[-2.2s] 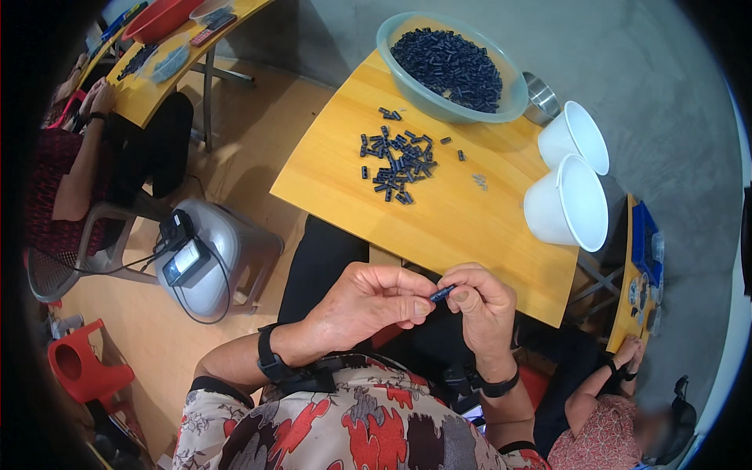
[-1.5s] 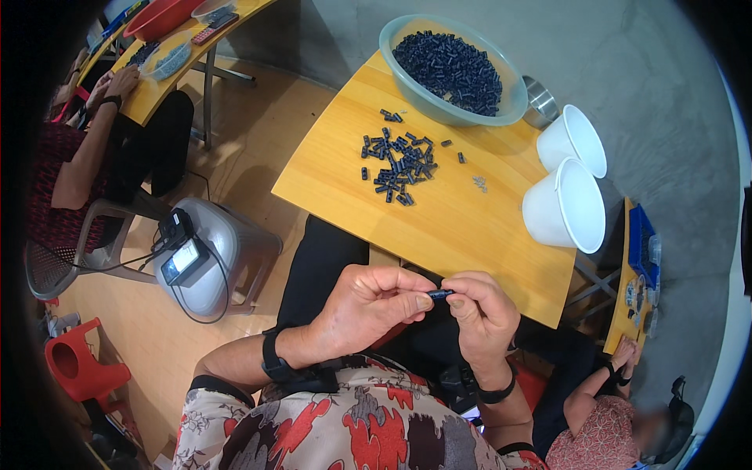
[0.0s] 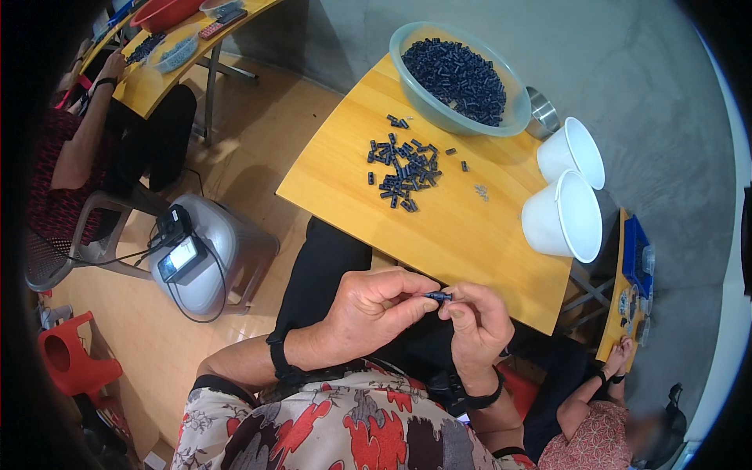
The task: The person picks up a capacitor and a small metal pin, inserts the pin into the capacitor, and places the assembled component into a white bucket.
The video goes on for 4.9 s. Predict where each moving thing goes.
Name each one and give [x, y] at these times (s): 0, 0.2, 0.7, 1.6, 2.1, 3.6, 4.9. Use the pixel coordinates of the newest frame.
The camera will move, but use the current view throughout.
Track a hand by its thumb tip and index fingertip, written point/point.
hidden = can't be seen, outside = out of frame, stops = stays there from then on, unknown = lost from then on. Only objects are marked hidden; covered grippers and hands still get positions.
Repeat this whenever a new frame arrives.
dark blue capacitor assembly: [437, 296] [437, 295] [440, 300] [441, 300] [439, 301] [447, 305] [543, 255]
left hand: [429, 307]/[434, 293] [427, 305]/[432, 291] [429, 306]/[434, 295] [432, 311]/[436, 299] [432, 312]/[438, 299] [446, 314]/[454, 310] [432, 308]/[437, 300]
right hand: [449, 308]/[452, 295] [444, 308]/[454, 294] [445, 307]/[447, 297] [453, 305]/[453, 297] [447, 305]/[448, 296] [424, 307]/[454, 294] [529, 260]/[548, 246]

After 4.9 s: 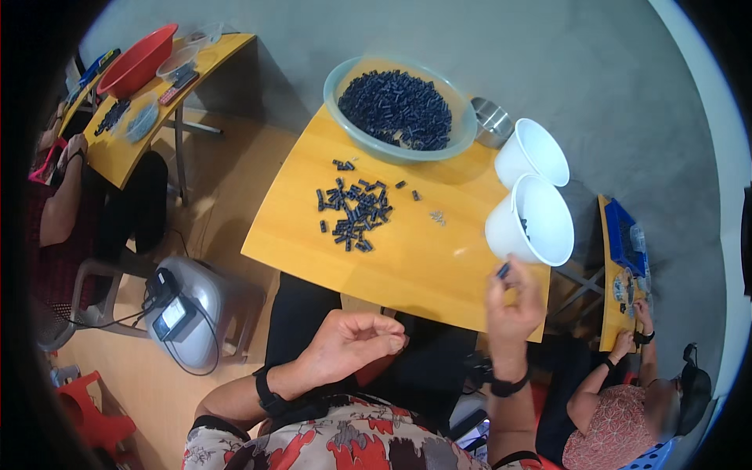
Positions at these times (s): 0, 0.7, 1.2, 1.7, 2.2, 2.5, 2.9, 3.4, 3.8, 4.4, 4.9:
small dark blue capacitor: [416, 195] [416, 195] [420, 220] [424, 247] [400, 307] [397, 318] [380, 319] [367, 320] [364, 312] [384, 348] [390, 348]
small metal pin: hidden hidden hidden hidden hidden hidden hidden hidden [402, 259] [393, 344] [400, 342]
left hand: [394, 342]/[401, 333] [380, 330]/[388, 328] [375, 330]/[383, 330] [378, 319]/[388, 317] [387, 319]/[395, 304] [386, 323]/[392, 313] [372, 324]/[378, 317] [360, 327]/[365, 319] [354, 317]/[363, 309] [374, 349]/[385, 337] [383, 353]/[390, 337]
right hand: [492, 278]/[507, 261] [449, 234]/[452, 223] [418, 202]/[422, 199] [425, 256]/[423, 247] [405, 315]/[410, 299] [400, 322]/[410, 299] [404, 297]/[410, 281] [420, 213]/[421, 209] [408, 261]/[407, 256] [398, 350]/[402, 340] [404, 346]/[411, 341]

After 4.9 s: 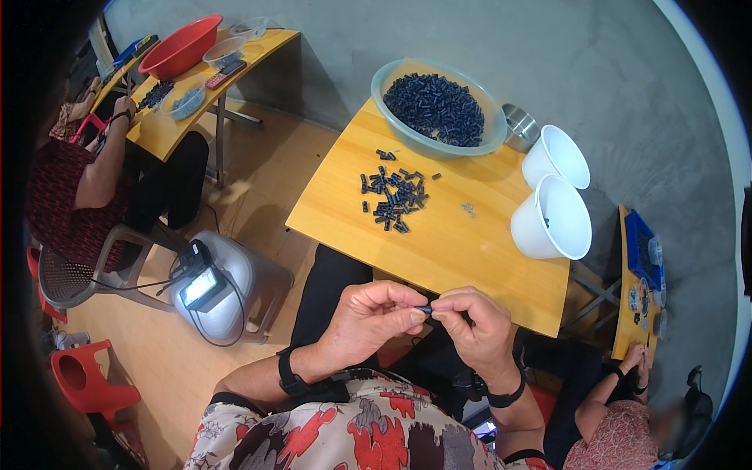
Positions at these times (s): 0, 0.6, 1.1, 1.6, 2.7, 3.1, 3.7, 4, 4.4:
small dark blue capacitor: [423, 309] [421, 312] [422, 310] [421, 323] [418, 318] [403, 309] [388, 291] [391, 280] [416, 277]
small dark blue capacitor: hidden hidden hidden hidden hidden hidden [414, 215] [424, 225] [436, 267]
small metal pin: [430, 309] [428, 317] [440, 315] [424, 323] [421, 319] hidden hidden hidden hidden
left hand: [415, 318]/[422, 304] [417, 318]/[424, 309] [418, 318]/[424, 302] [416, 329]/[424, 312] [416, 324]/[420, 312] [400, 320]/[402, 311] [385, 303]/[388, 294] [387, 291]/[389, 283] [413, 289]/[417, 275]
right hand: [433, 313]/[440, 307] [433, 323]/[437, 318] [443, 317]/[444, 312] [429, 326]/[430, 317] [428, 322]/[429, 318] [432, 249]/[433, 244] [416, 218]/[419, 217] [426, 230]/[426, 227] [442, 271]/[437, 261]

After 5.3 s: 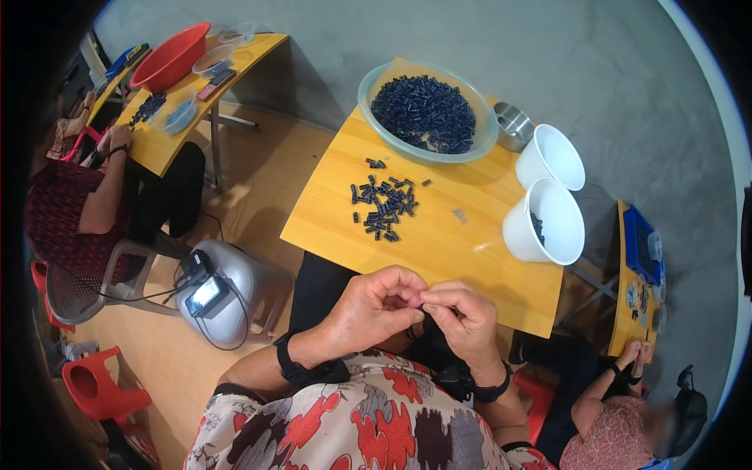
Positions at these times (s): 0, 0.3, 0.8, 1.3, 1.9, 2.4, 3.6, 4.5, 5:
small dark blue capacitor: [421, 307] [426, 304] [424, 301] [421, 301] [423, 303] [422, 303] [422, 295] [429, 289] [432, 286]
left hand: [417, 318]/[420, 297] [421, 312]/[426, 291] [413, 310]/[419, 289] [412, 310]/[416, 289] [415, 310]/[419, 291] [412, 305]/[414, 293] [411, 297]/[414, 283] [418, 300]/[421, 285] [421, 288]/[431, 294]
right hand: [426, 305]/[425, 300] [433, 301]/[431, 296] [436, 297]/[433, 289] [431, 301]/[430, 292] [435, 296]/[434, 290] [431, 297]/[430, 290] [407, 305]/[426, 275] [416, 300]/[427, 284] [417, 290]/[432, 269]

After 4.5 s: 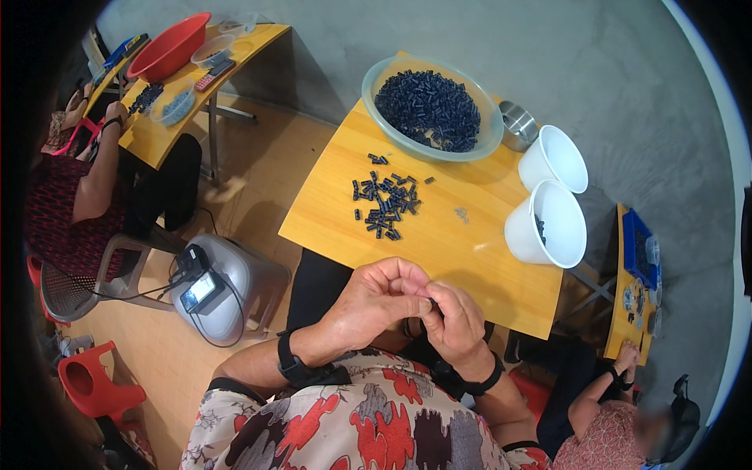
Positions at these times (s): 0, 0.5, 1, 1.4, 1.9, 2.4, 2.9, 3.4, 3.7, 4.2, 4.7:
small dark blue capacitor: [433, 291] [436, 288] [436, 291] [431, 297] [429, 286] [541, 219] hidden hidden hidden hidden hidden
small dark blue capacitor: [436, 288] [438, 286] [438, 288] [432, 294] [430, 285] [540, 216] hidden hidden hidden hidden hidden
small dark blue capacitor: [429, 180] [429, 180] [429, 180] [429, 180] [429, 180] [429, 180] [429, 180] [429, 198] [429, 209] [422, 281] [420, 293]
left hand: [422, 302]/[425, 287] [425, 290]/[435, 296] [424, 299]/[434, 306] [424, 310]/[430, 318] [425, 297]/[431, 310] [413, 295]/[420, 294] [395, 290]/[406, 291] [381, 290]/[392, 289] [378, 284]/[388, 284] [406, 288]/[415, 281] [403, 291]/[414, 297]
right hand: [419, 302]/[432, 287] [420, 292]/[437, 271] [428, 294]/[439, 273] [421, 299]/[434, 283] [417, 293]/[430, 272] [537, 228]/[545, 212] [499, 217]/[499, 211] [431, 194]/[426, 183] [428, 217]/[430, 212] [421, 287]/[423, 277] [419, 299]/[424, 287]

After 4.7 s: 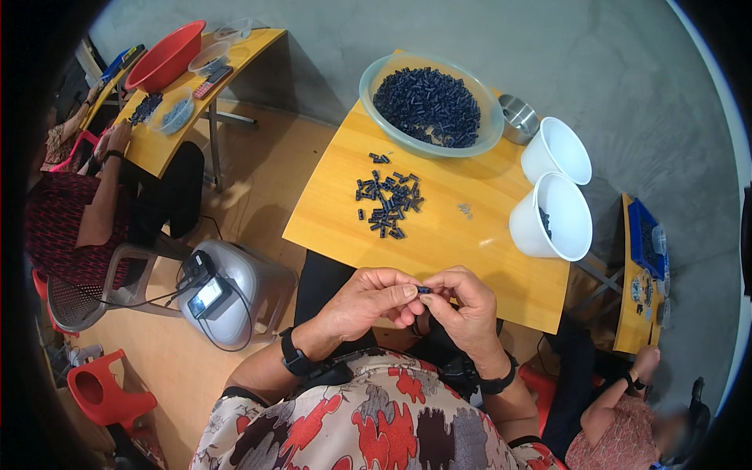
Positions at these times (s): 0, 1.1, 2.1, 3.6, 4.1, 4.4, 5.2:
small dark blue capacitor: [424, 290] [371, 283] [379, 274] [413, 253] [420, 263] [419, 265] [413, 261]
small metal pin: hidden hidden [474, 220] [442, 260] [433, 276] [434, 274] [427, 277]
left hand: [407, 289]/[420, 295] [371, 292]/[378, 296] [372, 286]/[379, 287] [407, 265]/[412, 260] [423, 275]/[423, 265] [424, 278]/[423, 267] [419, 272]/[419, 264]
right hand: [425, 297]/[429, 285] [404, 232]/[400, 225] [478, 227]/[481, 223] [442, 263]/[438, 257] [435, 284]/[435, 276] [434, 282]/[436, 274] [430, 280]/[434, 275]

